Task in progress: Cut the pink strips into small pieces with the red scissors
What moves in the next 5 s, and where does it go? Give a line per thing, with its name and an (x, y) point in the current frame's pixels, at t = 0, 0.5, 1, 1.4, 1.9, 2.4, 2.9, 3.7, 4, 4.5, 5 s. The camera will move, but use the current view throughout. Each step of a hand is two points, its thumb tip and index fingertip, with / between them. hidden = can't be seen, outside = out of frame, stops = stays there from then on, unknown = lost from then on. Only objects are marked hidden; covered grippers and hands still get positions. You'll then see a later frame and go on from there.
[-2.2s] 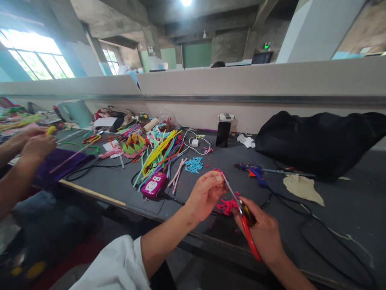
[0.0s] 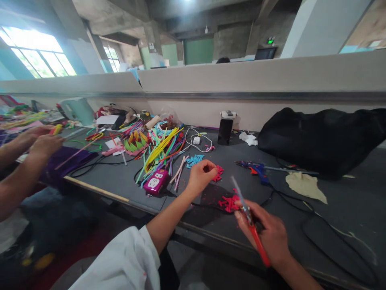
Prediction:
red-handled scissors: (247, 213) (224, 252) (239, 223) (264, 201) (260, 194) (262, 192) (243, 195) (239, 200) (238, 201) (252, 200) (256, 194)
small pink strip: hidden hidden hidden (237, 185) (242, 196) (242, 195) (223, 170) (220, 165) (219, 164) (233, 183) (237, 193)
left hand: (216, 170)/(216, 171) (223, 193)/(226, 194) (219, 190)/(219, 191) (236, 187)/(234, 187) (241, 198)/(241, 200) (244, 198)/(241, 200) (225, 175)/(222, 176) (225, 173)/(222, 174) (225, 173)/(224, 174) (233, 188)/(233, 188) (235, 202)/(238, 202)
right hand: (239, 214)/(237, 205) (234, 252)/(215, 242) (236, 225)/(231, 214) (250, 198)/(253, 186) (247, 192)/(249, 179) (247, 189)/(250, 180) (238, 195)/(240, 183) (235, 202)/(235, 189) (234, 203)/(234, 191) (243, 196)/(245, 185) (241, 196)/(241, 183)

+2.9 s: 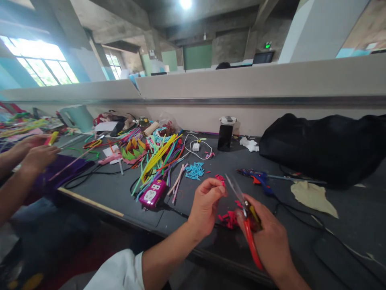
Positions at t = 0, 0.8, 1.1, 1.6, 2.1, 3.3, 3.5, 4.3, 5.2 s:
red-handled scissors: (246, 211) (242, 215) (242, 217) (256, 217) (261, 212) (240, 215) (238, 216) (238, 217) (251, 216)
small pink strip: (224, 184) (220, 179) (219, 179) (235, 199) (239, 209) (219, 179) (219, 180) (218, 179) (233, 197)
left hand: (226, 190)/(223, 191) (226, 188)/(223, 189) (226, 189)/(225, 190) (235, 206)/(235, 204) (238, 221)/(241, 220) (221, 186)/(220, 187) (221, 185)/(220, 188) (221, 186)/(219, 187) (233, 204)/(232, 203)
right hand: (241, 211)/(242, 196) (238, 218)/(237, 203) (237, 219)/(236, 205) (246, 212)/(248, 199) (245, 213)/(244, 198) (235, 216)/(236, 202) (235, 218)/(234, 204) (237, 219)/(235, 205) (243, 214)/(243, 202)

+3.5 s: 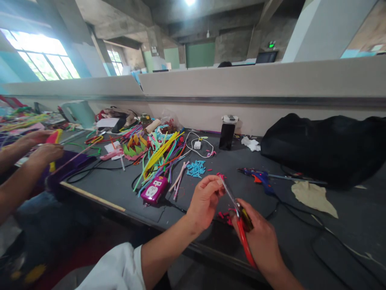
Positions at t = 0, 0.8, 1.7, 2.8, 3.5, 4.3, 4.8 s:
red-handled scissors: (239, 213) (239, 215) (252, 213) (262, 208) (237, 216) (238, 218) (264, 209)
small pink strip: (221, 177) (220, 176) (235, 194) (239, 199) (220, 176) (220, 176) (241, 204)
left hand: (223, 182)/(222, 185) (223, 183)/(221, 183) (234, 200)/(234, 200) (239, 202)/(238, 204) (222, 183)/(220, 186) (223, 183)/(221, 186) (239, 210)/(240, 210)
right hand: (236, 215)/(235, 201) (238, 216)/(236, 203) (244, 211)/(245, 199) (249, 204)/(250, 194) (234, 216)/(234, 202) (234, 218)/(233, 206) (247, 206)/(248, 195)

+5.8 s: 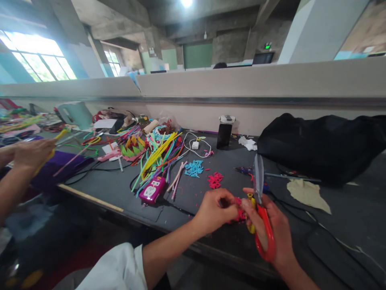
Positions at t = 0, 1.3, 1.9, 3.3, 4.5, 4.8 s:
red-handled scissors: hidden (236, 213) (239, 210) (256, 207) (255, 207) (253, 202)
small pink strip: (238, 202) (217, 176) (216, 175) hidden hidden hidden
small pink strip: hidden hidden hidden hidden (236, 193) (238, 201)
left hand: (236, 207)/(236, 208) (219, 182)/(216, 184) (217, 179)/(215, 183) (233, 200)/(230, 201) (239, 196)/(236, 195) (242, 202)/(237, 197)

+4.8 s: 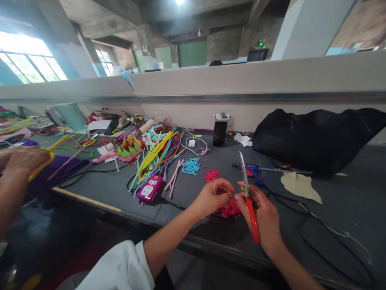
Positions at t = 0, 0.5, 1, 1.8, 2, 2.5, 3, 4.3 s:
red-handled scissors: (247, 196) (248, 196) (245, 197) (231, 205) (231, 206) (231, 207) (237, 203) (251, 199)
small pink strip: (233, 195) (234, 198) (225, 182) (212, 171) (212, 171) (212, 170) (214, 172) (236, 206)
left hand: (237, 196)/(232, 191) (235, 201)/(234, 199) (226, 188)/(224, 188) (214, 175)/(213, 176) (215, 175)/(214, 176) (215, 175)/(214, 176) (216, 178)/(214, 179) (235, 207)/(234, 209)
right hand: (239, 196)/(241, 185) (241, 196)/(241, 184) (237, 197)/(238, 186) (230, 208)/(227, 195) (229, 208)/(227, 195) (230, 208)/(226, 197) (232, 204)/(232, 193) (240, 199)/(240, 187)

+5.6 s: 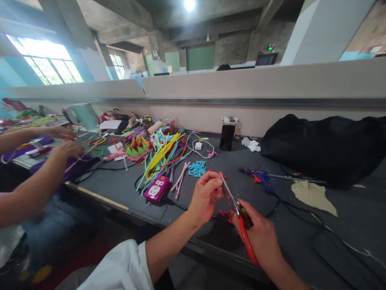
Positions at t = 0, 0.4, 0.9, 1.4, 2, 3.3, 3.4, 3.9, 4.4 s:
red-handled scissors: (239, 213) (239, 212) (258, 207) (260, 205) (239, 214) (246, 209) (254, 208) (260, 208) (263, 206)
small pink strip: (221, 175) (222, 175) (241, 206) (245, 214) (221, 176) (224, 176) (231, 187) (242, 208) (237, 194)
left hand: (223, 179)/(220, 181) (223, 181)/(220, 182) (239, 213)/(240, 211) (242, 214)/(243, 215) (222, 179)/(219, 184) (226, 185)/(223, 187) (231, 194)/(229, 193) (241, 213)/(241, 212) (236, 198)/(234, 199)
right hand: (235, 212)/(234, 202) (236, 211)/(234, 203) (247, 206)/(247, 194) (248, 205)/(248, 194) (234, 212)/(234, 200) (239, 210)/(237, 201) (243, 206)/(243, 197) (248, 207)/(247, 195) (250, 203)/(250, 194)

